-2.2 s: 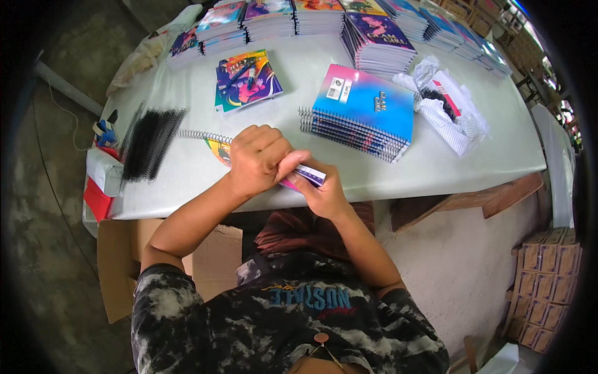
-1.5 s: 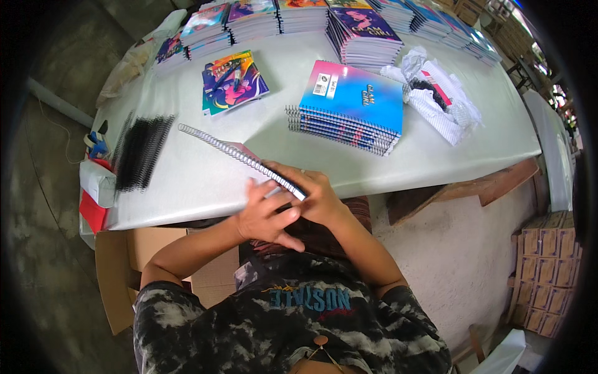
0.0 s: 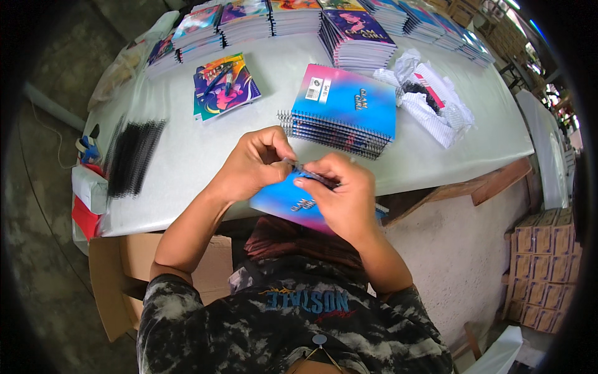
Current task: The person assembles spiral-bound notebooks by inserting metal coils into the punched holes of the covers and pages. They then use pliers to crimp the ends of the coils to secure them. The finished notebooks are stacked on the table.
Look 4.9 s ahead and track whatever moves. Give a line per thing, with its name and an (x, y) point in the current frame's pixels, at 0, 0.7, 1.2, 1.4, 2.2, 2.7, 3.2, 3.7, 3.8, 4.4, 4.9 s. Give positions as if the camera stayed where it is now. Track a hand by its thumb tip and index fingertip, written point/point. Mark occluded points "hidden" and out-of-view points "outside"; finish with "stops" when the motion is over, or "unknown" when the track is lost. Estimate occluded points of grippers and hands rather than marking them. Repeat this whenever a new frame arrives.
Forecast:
Glam Girl notebook with blue-pink back: (308, 201) (346, 101) (347, 97) stops
Glam Girl notebook with blue-pink back: (226, 86) (226, 86) (226, 86) (219, 80) (250, 166) (265, 170) (265, 161) (277, 151) (277, 150) (283, 155) (284, 163)
black spiral coil: (336, 185) (353, 70) (357, 71) (353, 69) stops
black spiral coil: hidden hidden hidden hidden hidden hidden (130, 167) (183, 148) (198, 146) (188, 154) (195, 142)
left hand: (291, 169)/(296, 155) (301, 86)/(296, 95) (254, 93)/(247, 84) (218, 99)/(219, 91) (227, 174)/(225, 150) (148, 182)/(142, 183) (121, 164)/(126, 153) (185, 139)/(195, 148) (211, 134)/(216, 148) (219, 125)/(216, 131) (225, 142)/(230, 118)
right hand: (302, 178)/(311, 170) (383, 120)/(390, 119) (384, 124)/(397, 122) (390, 128)/(403, 123) (291, 167)/(286, 152) (304, 174)/(297, 158) (305, 169)/(299, 152) (316, 159)/(311, 139) (319, 158)/(313, 139) (322, 160)/(314, 144) (317, 172)/(310, 156)

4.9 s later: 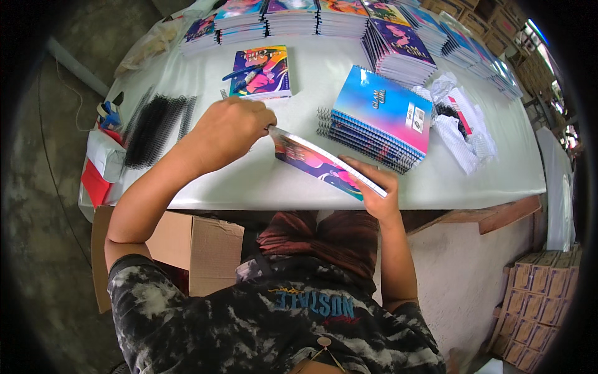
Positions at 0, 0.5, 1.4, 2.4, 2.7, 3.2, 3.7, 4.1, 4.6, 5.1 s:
Glam Girl notebook with blue-pink back: (323, 164) (322, 168) (320, 181) (306, 189) (303, 187) (310, 188) (308, 196) (309, 183) (294, 188) (286, 181)
black spiral coil: (234, 126) (237, 124) (249, 124) (235, 139) (236, 140) (253, 137) (252, 154) (267, 142) (266, 157) (245, 150)
left hand: (264, 132)/(274, 109) (262, 142)/(264, 127) (285, 210)/(282, 153) (274, 211)/(244, 159) (289, 212)/(259, 148) (296, 217)/(275, 146) (309, 209)/(275, 139) (307, 214)/(285, 146) (340, 221)/(320, 160) (317, 168)/(295, 166)
right hand: (349, 178)/(346, 161) (348, 185)/(345, 166) (345, 188)/(343, 173) (329, 203)/(330, 187) (328, 203)/(329, 186) (328, 202)/(328, 184) (327, 207)/(329, 190) (325, 202)/(326, 185) (318, 205)/(317, 187) (307, 196)/(304, 175)

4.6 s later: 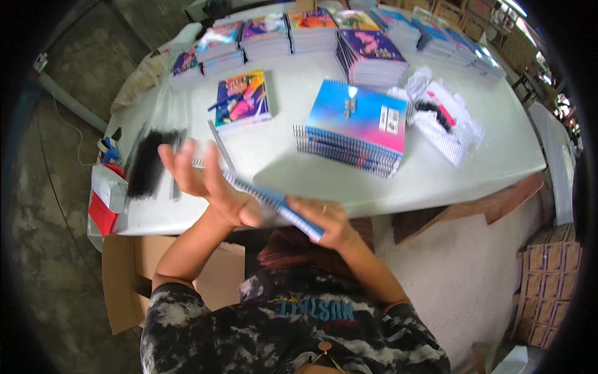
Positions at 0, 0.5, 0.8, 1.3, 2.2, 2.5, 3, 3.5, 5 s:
Glam Girl notebook with blue-pink back: (271, 204) (263, 198) (267, 197) (276, 206) (268, 195) (272, 198) (271, 184) (308, 188) (330, 233)
black spiral coil: (234, 180) (224, 175) (227, 174) (233, 179) (241, 178) (250, 179) (260, 174) (340, 184) (357, 225)
left hand: (316, 228)/(271, 175) (289, 183)/(269, 184) (291, 178)/(277, 181) (284, 190)/(229, 130) (300, 266)/(300, 223) (303, 243)/(284, 187) (311, 255)/(302, 210) (325, 272)/(318, 210) (319, 215)/(324, 209)
right hand: (298, 216)/(292, 200) (286, 209)/(280, 190) (289, 204)/(283, 189) (305, 213)/(292, 196) (299, 218)/(286, 195) (297, 212)/(288, 193) (294, 209)/(289, 186) (294, 259)/(311, 203) (328, 218)/(330, 212)

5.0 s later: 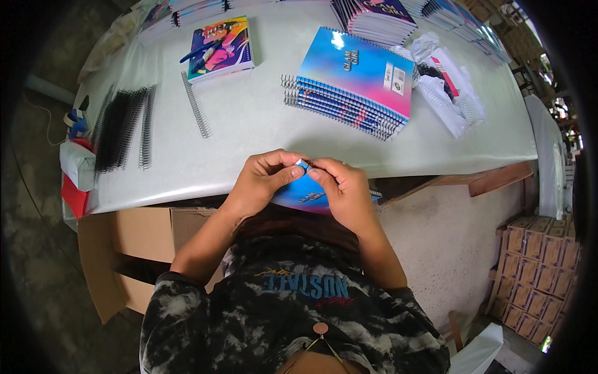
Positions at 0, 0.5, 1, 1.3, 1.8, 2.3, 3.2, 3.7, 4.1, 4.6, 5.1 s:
Glam Girl notebook with blue-pink back: (313, 192) (313, 192) (306, 200) (309, 213) (378, 36) (365, 59) (360, 66) stops
black spiral coil: (344, 181) (344, 181) (342, 194) (348, 200) (346, 54) (355, 81) (343, 88) stops
left hand: (299, 171)/(306, 164) (301, 171)/(308, 163) (291, 184)/(291, 174) (299, 186)/(299, 169) (312, 32)/(300, 31) (307, 52)/(300, 51) (229, 65)/(225, 54) (224, 69)/(226, 55) (221, 68)/(226, 53) (221, 66)/(227, 55) (217, 64)/(227, 59)
right hand: (310, 174)/(313, 168) (310, 176)/(314, 168) (300, 191)/(305, 178) (308, 191)/(313, 178) (407, 99)/(417, 86) (393, 102)/(406, 92) (400, 108)/(417, 107) (400, 115)/(418, 111) (403, 114)/(418, 111) (403, 114)/(417, 109) (402, 111)/(415, 106)

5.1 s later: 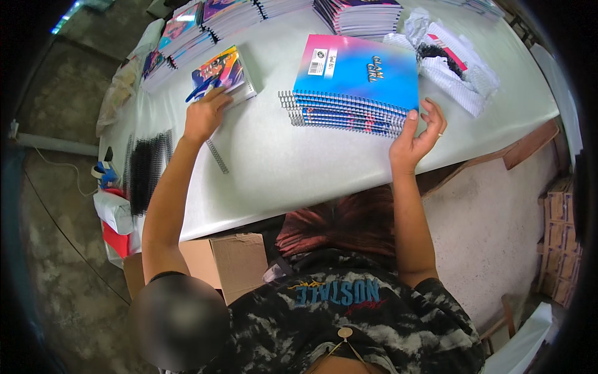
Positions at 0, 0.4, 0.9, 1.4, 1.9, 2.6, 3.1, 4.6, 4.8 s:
Glam Girl notebook with blue-pink back: (221, 75) (223, 76) (217, 78) (217, 78) (220, 77) (217, 77) (245, 112) (303, 138) (305, 137)
black spiral coil: (212, 148) (212, 148) (212, 148) (212, 148) (212, 148) (212, 148) (212, 148) (203, 161) (209, 151)
left hand: (224, 102)/(232, 95) (227, 102)/(230, 96) (225, 97)/(222, 97) (231, 100)/(228, 96) (230, 102)/(227, 99) (218, 97)/(221, 88) (278, 186)/(271, 161) (211, 144)/(217, 141) (222, 134)/(227, 137)
right hand: (412, 111)/(424, 101) (416, 114)/(426, 105) (256, 145)/(253, 125) (254, 66)/(243, 77) (257, 74)/(244, 77) (238, 95)/(247, 86) (251, 146)/(255, 136) (338, 143)/(332, 121) (342, 143)/(336, 122)

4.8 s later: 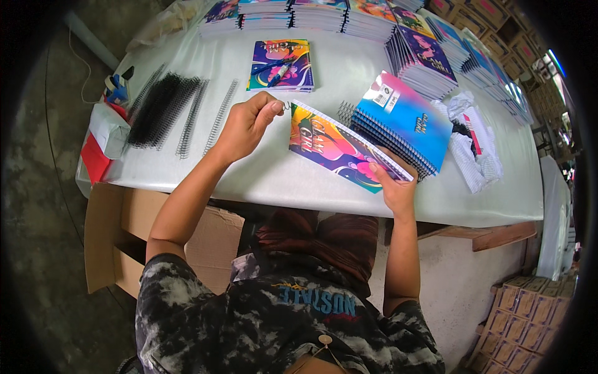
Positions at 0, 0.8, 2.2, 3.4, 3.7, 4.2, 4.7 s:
Glam Girl notebook with blue-pink back: (343, 147) (338, 157) (326, 174) (322, 183) (317, 188) (320, 183) (311, 198)
black spiral coil: (250, 117) (240, 115) (253, 110) (244, 118) (253, 132) (267, 122) (252, 147)
left hand: (279, 107)/(277, 112) (283, 121)/(291, 93) (289, 198)/(291, 144) (292, 230)/(299, 179) (291, 215)/(285, 160) (316, 213)/(308, 146) (296, 190)/(262, 120)
right hand: (372, 166)/(376, 147) (368, 171)/(368, 155) (353, 191)/(351, 175) (335, 194)/(341, 175) (332, 196)/(338, 178) (332, 194)/(337, 174) (332, 199)/(330, 182)

